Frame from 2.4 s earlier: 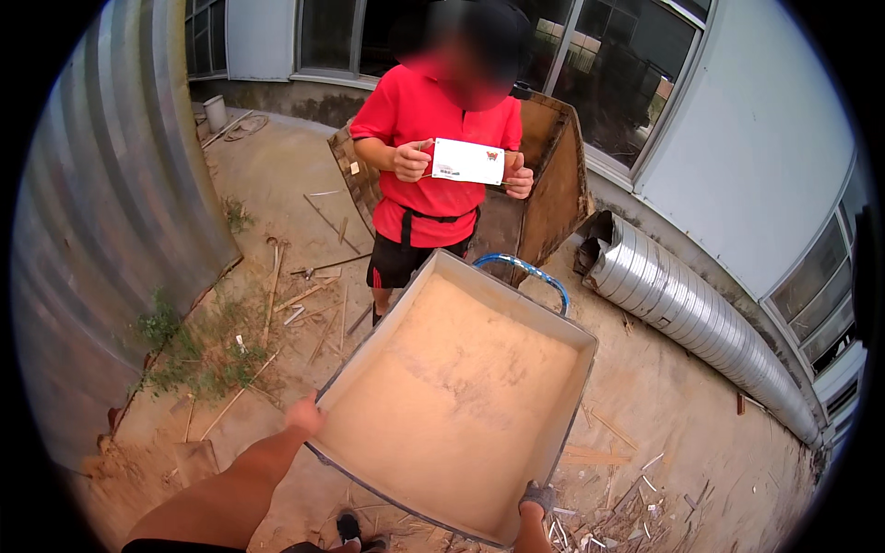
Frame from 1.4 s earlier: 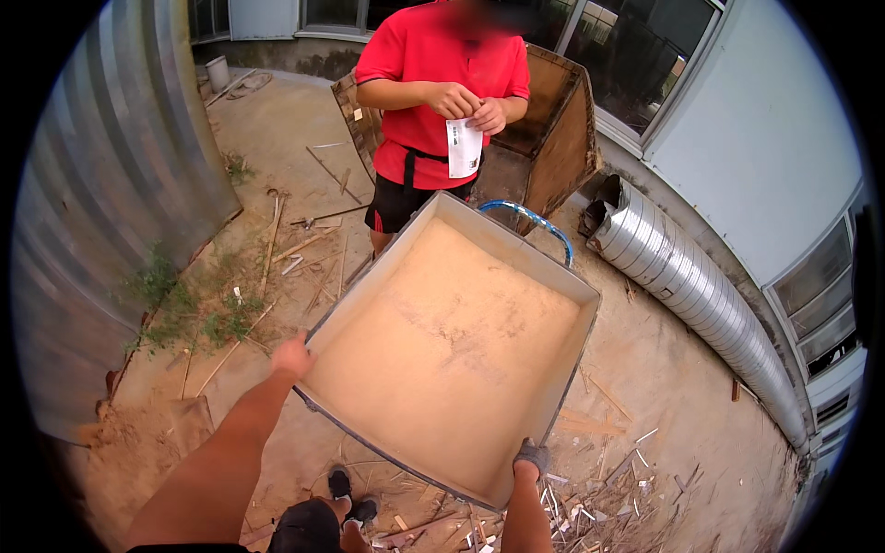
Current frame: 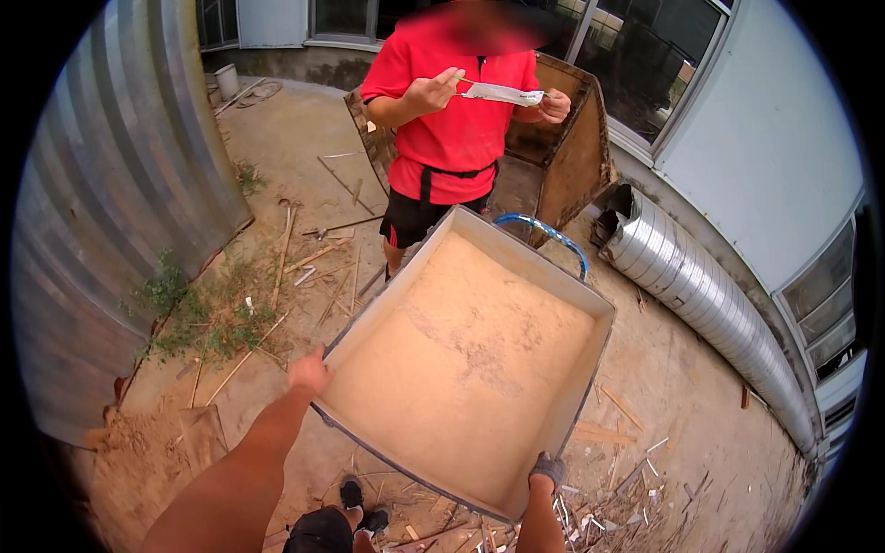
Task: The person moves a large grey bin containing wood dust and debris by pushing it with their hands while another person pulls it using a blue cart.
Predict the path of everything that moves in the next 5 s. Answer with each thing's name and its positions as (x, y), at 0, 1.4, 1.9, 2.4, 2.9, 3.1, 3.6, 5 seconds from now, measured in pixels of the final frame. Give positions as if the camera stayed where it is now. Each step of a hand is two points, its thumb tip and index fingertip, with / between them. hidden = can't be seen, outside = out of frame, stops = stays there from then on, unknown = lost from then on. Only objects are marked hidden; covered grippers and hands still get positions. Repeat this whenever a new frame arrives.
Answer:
large grey bin with wood dust: (465, 362) (469, 363) (464, 368) (455, 384) (461, 368) (462, 368) (462, 363) (467, 360)
right hand: (542, 450)/(551, 459) (543, 454)/(551, 465) (546, 452)/(556, 464) (557, 451)/(569, 466) (552, 454)/(566, 467) (549, 454)/(560, 465) (547, 454)/(558, 464) (541, 452)/(550, 463)

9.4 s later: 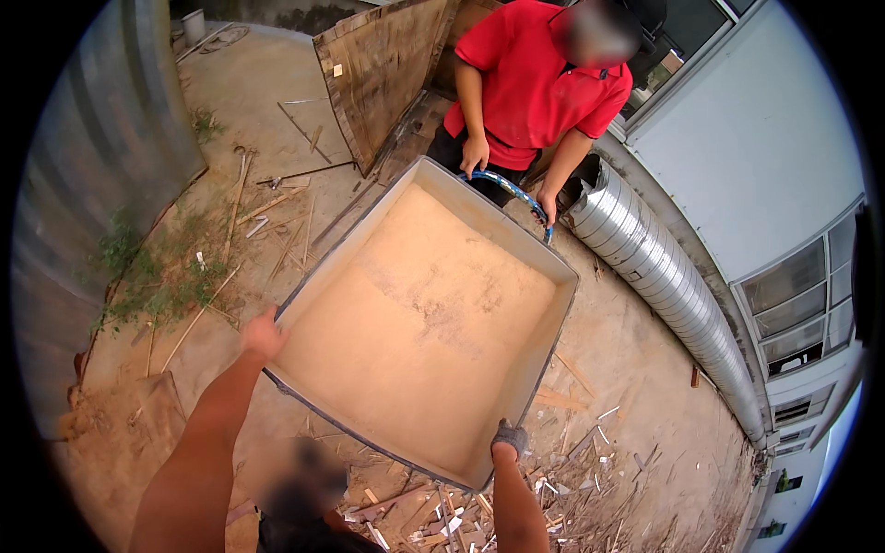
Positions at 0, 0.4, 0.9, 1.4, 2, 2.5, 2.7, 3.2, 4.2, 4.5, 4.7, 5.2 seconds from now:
large grey bin with wood dust: (423, 322) (426, 320) (415, 329) (407, 349) (399, 344) (407, 336) (397, 341) (394, 373) (337, 371) (349, 376) (360, 378) (351, 369)
left hand: (285, 331)/(275, 310) (285, 331)/(276, 313) (276, 328)/(270, 307) (281, 316)/(278, 293) (289, 280)/(290, 256) (327, 231)/(330, 215) (331, 225)/(331, 212) (313, 226)/(310, 208) (246, 278)/(238, 261) (250, 268)/(244, 250) (256, 241)/(253, 224) (282, 247)/(283, 232)
right hand: (503, 417)/(510, 429) (505, 419)/(511, 430) (504, 416)/(513, 429) (521, 419)/(537, 428) (483, 451)/(491, 459) (483, 453)/(483, 464) (462, 458)/(463, 465) (456, 458)/(461, 468) (484, 454)/(515, 465) (491, 455)/(521, 463) (467, 454)/(499, 462) (447, 494)/(475, 506)

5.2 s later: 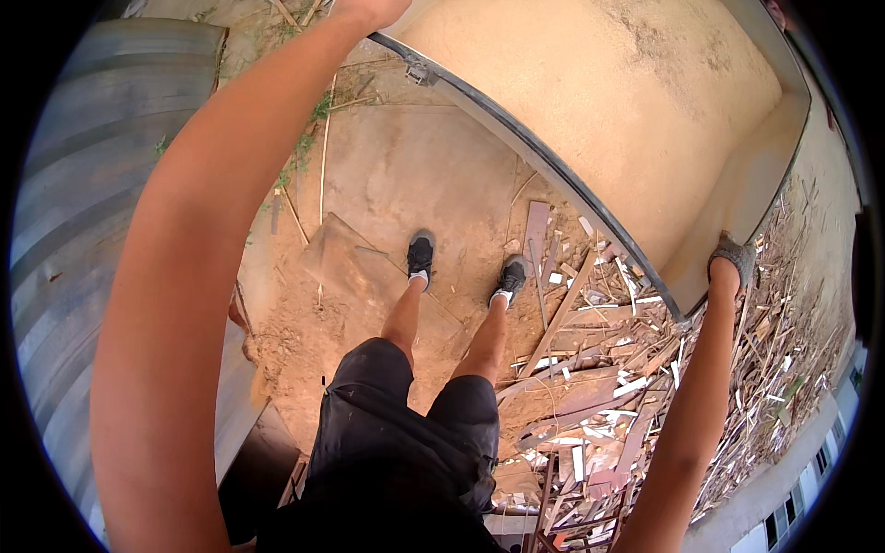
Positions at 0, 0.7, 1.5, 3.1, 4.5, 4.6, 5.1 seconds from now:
large grey bin with wood dust: (611, 94) (565, 141) (487, 287) (396, 457) (395, 459) (399, 461) (404, 465)
left hand: outside (338, 116)/(317, 108) (307, 280)/(291, 268) (309, 443)/(301, 436) stops
right hand: (725, 230)/(744, 241) (684, 274)/(708, 278) (631, 349)/(657, 349) (507, 474)/(530, 475) (491, 489)/(509, 491) (488, 489)/(505, 489) (498, 484)/(509, 485)

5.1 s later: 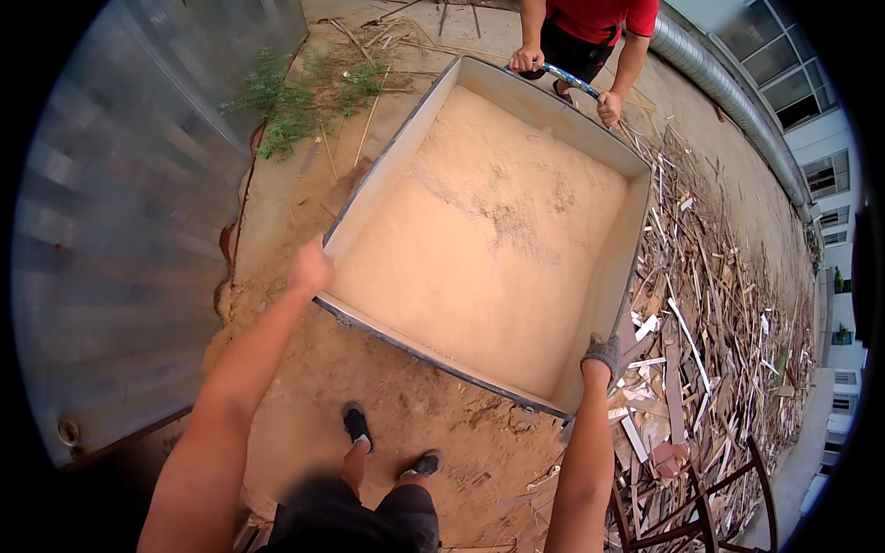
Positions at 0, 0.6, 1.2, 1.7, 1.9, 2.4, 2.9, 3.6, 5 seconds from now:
large grey bin with wood dust: (489, 235) (504, 188) (511, 168) (511, 183) (495, 201) (481, 269) (484, 274) (497, 247) (482, 243)
left hand: (332, 254)/(326, 242) (369, 162)/(359, 150) (376, 155)/(363, 146) (371, 172)/(358, 164) (353, 203)/(344, 196) (330, 332)/(316, 322) (313, 295)/(304, 283) (302, 263)/(296, 249) (323, 269)/(313, 257)
right hand: (596, 335)/(608, 341) (626, 240)/(649, 242) (624, 234)/(640, 236) (624, 255)/(641, 259) (618, 268)/(633, 266) (607, 337)/(624, 330) (591, 341)/(603, 334) (586, 331)/(592, 330) (600, 321)/(620, 321)

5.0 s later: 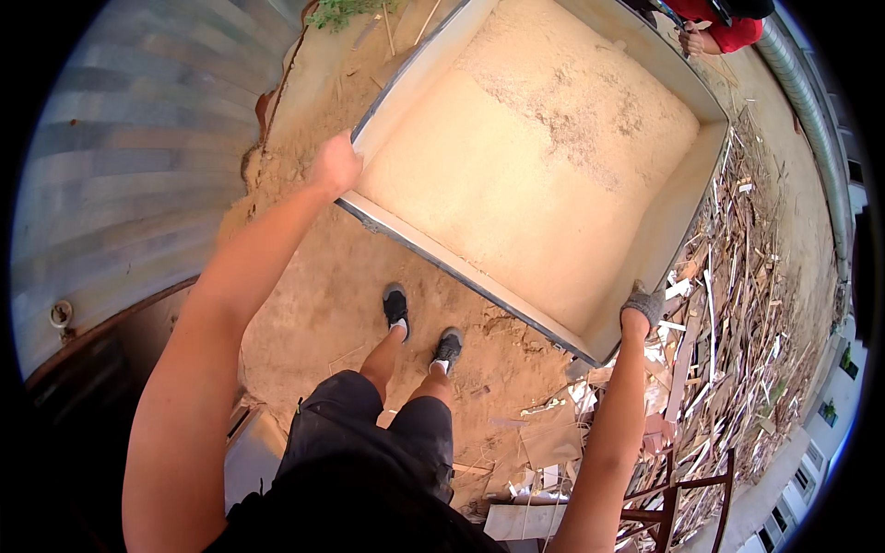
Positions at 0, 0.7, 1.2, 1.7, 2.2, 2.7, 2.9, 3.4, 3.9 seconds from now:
large grey bin with wood dust: (539, 159) (547, 166) (568, 140) (608, 97) (591, 61) (598, 67) (594, 73) (589, 77) (599, 67)
left hand: (360, 155)/(351, 142) (346, 167)/(340, 155) (356, 130)/(355, 119) (410, 47)/(414, 35) (439, 0)/outside (450, 10)/(437, 2) (449, 8)/outside outside (456, 1)/outside
right hand: (637, 277)/(655, 284) (640, 296)/(652, 297) (631, 275)/(639, 275) (663, 215)/(673, 223) (682, 165)/(689, 171) (684, 174)/(696, 186) (680, 180)/(692, 193) stops

